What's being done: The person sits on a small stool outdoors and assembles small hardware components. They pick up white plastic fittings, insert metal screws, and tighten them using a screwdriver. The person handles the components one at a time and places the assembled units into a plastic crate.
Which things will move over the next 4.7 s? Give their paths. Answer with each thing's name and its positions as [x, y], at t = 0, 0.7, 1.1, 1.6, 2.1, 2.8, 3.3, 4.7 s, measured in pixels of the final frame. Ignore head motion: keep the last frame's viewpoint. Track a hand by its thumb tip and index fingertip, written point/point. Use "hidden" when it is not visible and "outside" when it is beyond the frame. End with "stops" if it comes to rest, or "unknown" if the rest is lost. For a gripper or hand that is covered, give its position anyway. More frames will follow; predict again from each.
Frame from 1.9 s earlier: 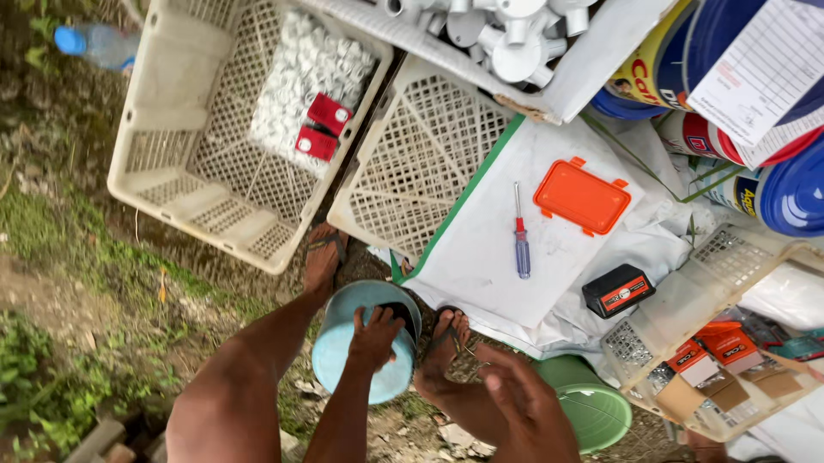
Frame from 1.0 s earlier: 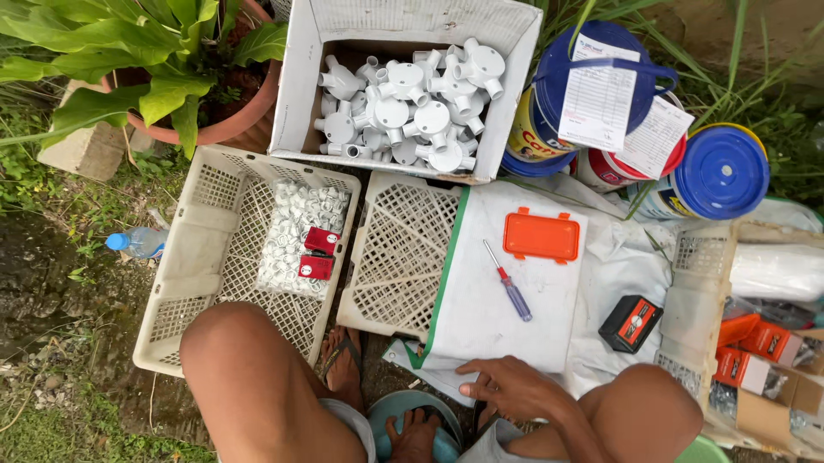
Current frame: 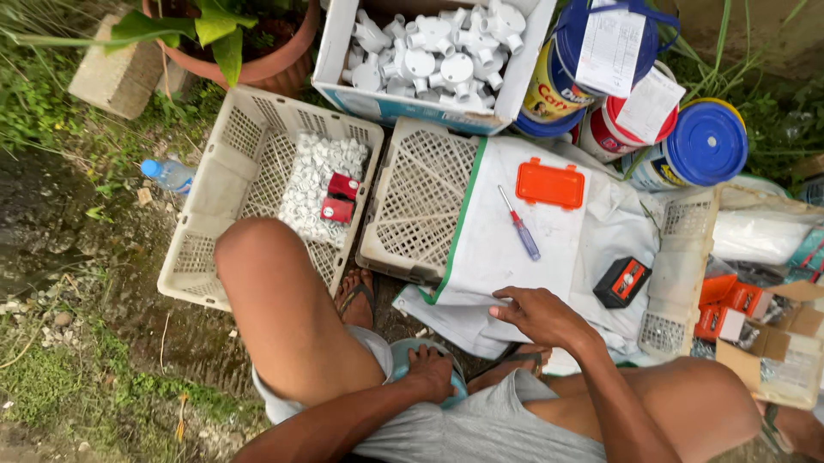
small red cardboard screw box: [344, 186] [344, 186] [344, 186] hidden hidden [352, 190] [413, 146] [439, 142]
small red cardboard screw box: [337, 210] [337, 210] [337, 210] [337, 210] [342, 209] [349, 207] [405, 167] [426, 157]
left hand: [459, 390]/[446, 364] [383, 160]/[383, 152] [417, 178]/[422, 170] [348, 186]/[350, 150] [343, 205]/[359, 173] [343, 224]/[353, 178] [398, 191]/[421, 139] [439, 167]/[423, 134]
right hand: [492, 310]/[496, 299] [516, 225]/[513, 213] [517, 204]/[524, 188] [544, 230]/[543, 213] [535, 227]/[537, 205] [525, 215]/[528, 194] [533, 211]/[537, 191] [496, 197]/[497, 175]

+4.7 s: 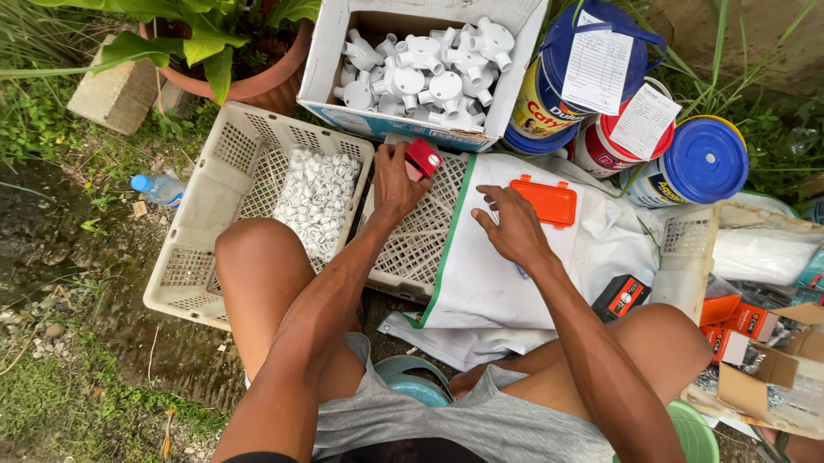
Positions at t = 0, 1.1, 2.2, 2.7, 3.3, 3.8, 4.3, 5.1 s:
small red cardboard screw box: [424, 157] [412, 145] stops
small red cardboard screw box: [412, 172] [487, 190] [488, 201] [505, 182] [499, 185] [501, 183] [500, 183] [489, 182]
left hand: [425, 182]/[408, 149] [427, 166]/[396, 136] [493, 222]/[478, 181] [502, 204]/[504, 186] [489, 204]/[478, 177] [489, 188]/[478, 169] [493, 193]/[478, 166] [491, 201]/[486, 167]
right hand: [477, 213]/[479, 191] [489, 212]/[483, 179] [515, 186]/[500, 194] [519, 153]/[519, 175] [500, 188]/[526, 166] [523, 191]/[523, 179] [521, 189]/[521, 184] [489, 200]/[488, 184]

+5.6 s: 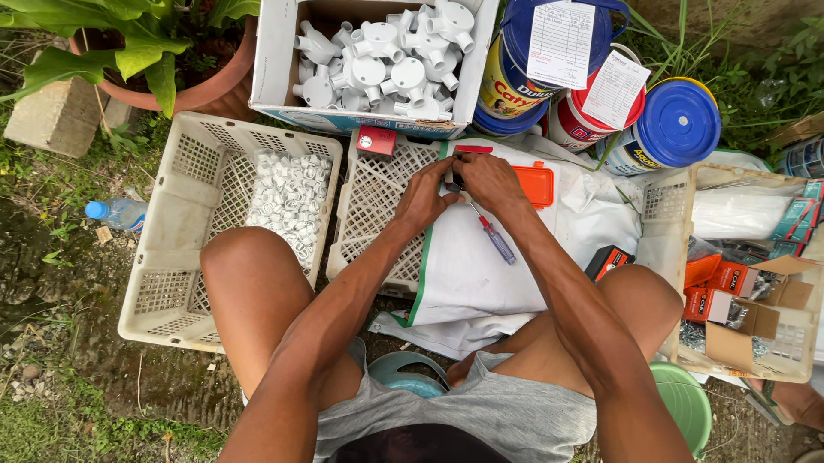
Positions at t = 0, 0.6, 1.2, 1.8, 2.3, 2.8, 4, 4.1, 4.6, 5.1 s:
bunch of black screws: hidden hidden hidden hidden [467, 173] [477, 173] [519, 182] [522, 182] [516, 185] [516, 185]
left hand: [460, 196]/[453, 154] [460, 197]/[454, 155] [461, 194]/[456, 157] [460, 194]/[457, 156] [462, 191]/[460, 145] [464, 194]/[462, 145] [456, 191]/[458, 153] [450, 188]/[452, 154] [391, 190]/[392, 190] [291, 173]/[283, 176]
right hand: [470, 181]/[459, 171] [473, 177]/[462, 175] [471, 184]/[464, 176] [472, 182]/[462, 172] [476, 178]/[466, 165] [485, 174]/[481, 159] [536, 184]/[526, 175] [541, 181]/[532, 172] [437, 214]/[434, 209] [398, 225]/[396, 221]

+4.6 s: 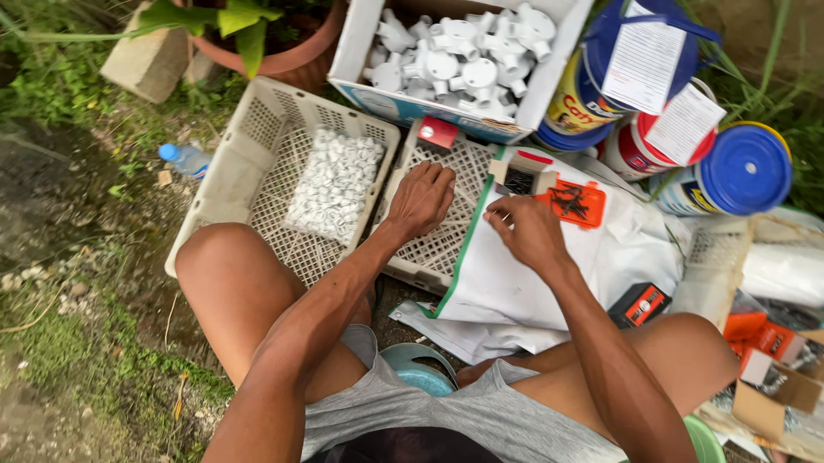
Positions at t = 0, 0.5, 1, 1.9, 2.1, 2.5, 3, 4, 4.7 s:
left hand: [449, 184]/[451, 184] [351, 152]/[342, 153] [357, 151]/[353, 143] [319, 190]/[315, 176] [322, 191]/[317, 189] [328, 191]/[326, 187] [325, 171]/[325, 170] [327, 158]/[332, 165] [319, 167]/[324, 174]
right hand: [491, 216]/[489, 210] [450, 218]/[448, 214] [398, 194]/[393, 190] [337, 182]/[335, 174] [339, 186]/[330, 176] [331, 186]/[324, 175] [327, 174]/[329, 171] [325, 173]/[333, 183] [335, 168]/[345, 177]

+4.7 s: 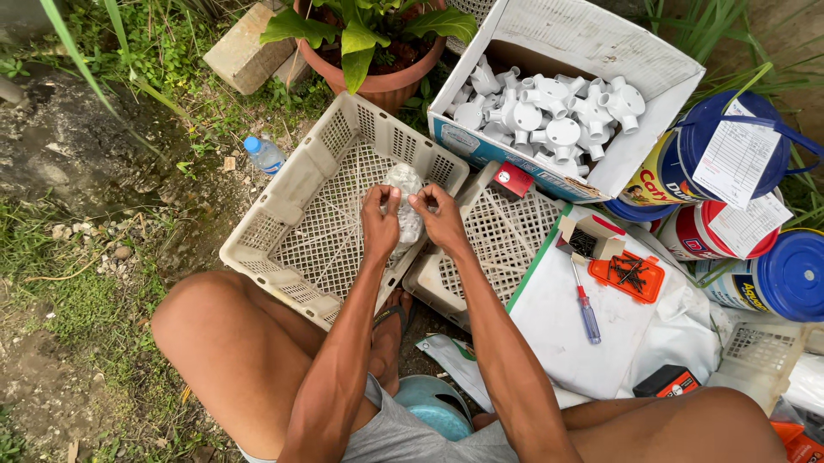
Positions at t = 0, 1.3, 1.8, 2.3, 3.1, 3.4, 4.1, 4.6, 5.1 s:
clear bag of white plastic clips: [403, 203] [409, 201] [408, 196] [406, 200] [406, 200] [413, 190] [417, 191] [412, 201] [414, 190]
left hand: [396, 189]/[398, 196] [408, 194]/[404, 200] [403, 198]/[399, 200] [390, 196]/[388, 194] [400, 187]/[397, 181] [400, 187]/[401, 186] [386, 183]/[385, 179] [403, 180]/[409, 174] [396, 160]/[403, 155]
right hand: [410, 192]/[416, 203] [421, 186]/[414, 192] [417, 192]/[411, 202] [415, 204]/[410, 217] [409, 188]/[413, 188] [415, 191]/[421, 194] [428, 202]/[426, 205] [417, 196]/[420, 199] [422, 192]/[423, 201]

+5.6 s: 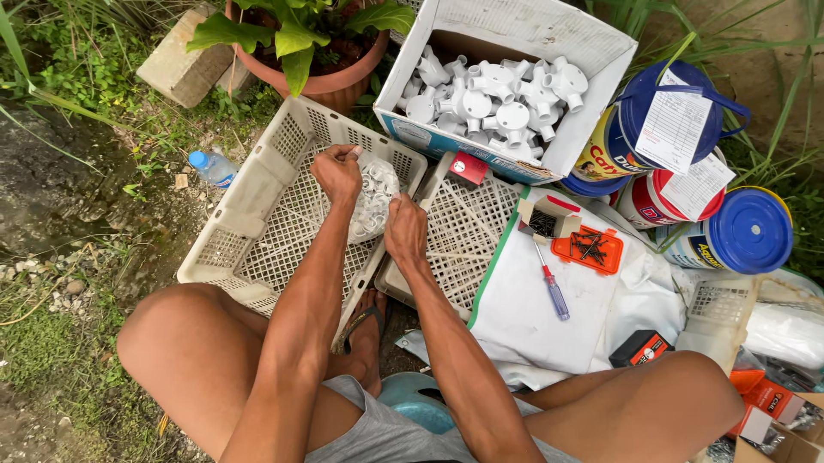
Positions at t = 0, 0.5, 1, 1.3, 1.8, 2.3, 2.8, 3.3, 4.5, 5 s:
clear bag of white plastic clips: [371, 198] [371, 196] [368, 202] [365, 202] [368, 203] [371, 203] [371, 202] [376, 205] [387, 195] [399, 198]
left hand: [357, 151]/[356, 148] [370, 201]/[374, 197] [371, 183]/[361, 202] [355, 162]/[343, 197] [341, 156]/[344, 194] [325, 155]/[334, 186] [318, 159]/[326, 184] [367, 170]/[356, 187] [379, 157]/[375, 157] [400, 201]/[398, 195]
right hand: [399, 200]/[393, 214] [374, 206]/[369, 192] [362, 201]/[366, 206] [359, 203]/[370, 219] [371, 217]/[382, 234] [377, 224]/[385, 242] [380, 227]/[389, 244] [405, 202]/[407, 221] [417, 191]/[417, 167] [456, 231]/[456, 216]

